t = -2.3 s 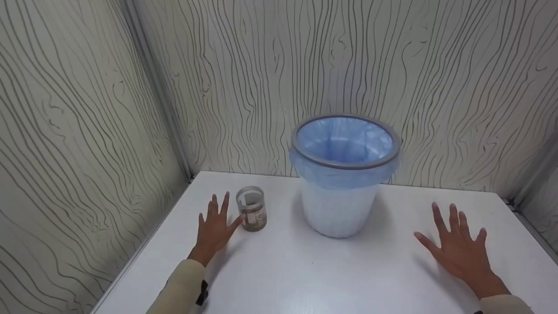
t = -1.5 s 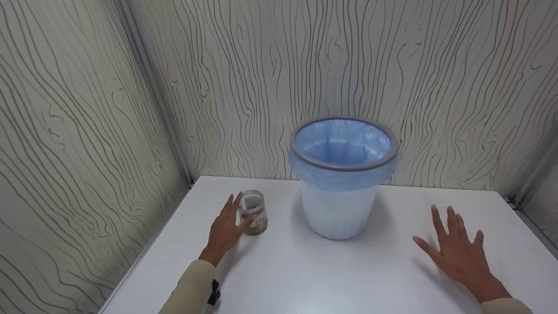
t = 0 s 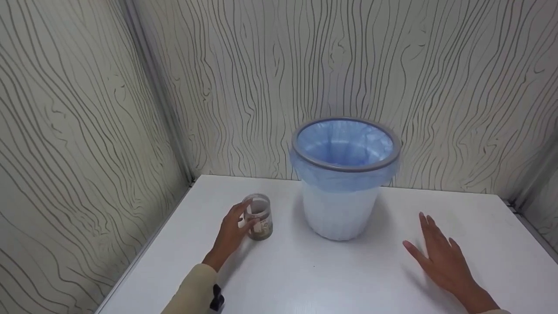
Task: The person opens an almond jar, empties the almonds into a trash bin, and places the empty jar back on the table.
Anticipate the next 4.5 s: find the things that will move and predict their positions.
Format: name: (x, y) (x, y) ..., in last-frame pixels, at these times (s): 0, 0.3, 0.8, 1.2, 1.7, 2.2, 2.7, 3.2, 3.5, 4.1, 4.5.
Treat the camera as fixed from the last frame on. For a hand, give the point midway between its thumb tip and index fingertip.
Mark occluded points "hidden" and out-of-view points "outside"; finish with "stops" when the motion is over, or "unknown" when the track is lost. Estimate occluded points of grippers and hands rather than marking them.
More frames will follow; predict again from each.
clear plastic almond jar: (258, 217) (262, 220) (268, 226) (274, 232) (282, 236) (287, 238) (295, 241) (301, 243) (306, 245) (315, 247) (318, 247)
left hand: (262, 216) (265, 219) (272, 225) (278, 231) (286, 235) (291, 237) (299, 239) (305, 241) (310, 242) (319, 245) (322, 245)
right hand: (420, 235) (413, 236) (407, 239) (399, 241) (389, 243) (379, 243) (367, 245) (359, 247) (355, 249) (347, 254) (342, 254)

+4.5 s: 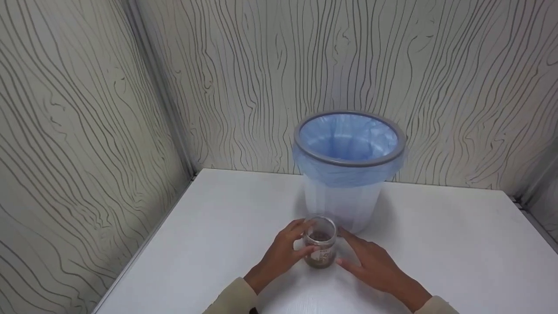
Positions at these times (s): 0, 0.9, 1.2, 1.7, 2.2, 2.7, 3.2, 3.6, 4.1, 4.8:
clear plastic almond jar: (320, 242) (322, 243) (322, 243) (326, 240) (330, 236) (336, 233) (341, 231) (343, 231) (344, 228) (345, 226)
left hand: (324, 240) (330, 242) (331, 241) (331, 236) (330, 229) (333, 225) (337, 223) (339, 223) stops
right hand: (344, 249) (343, 251) (343, 251) (345, 248) (347, 245) (348, 242) (351, 240) stops

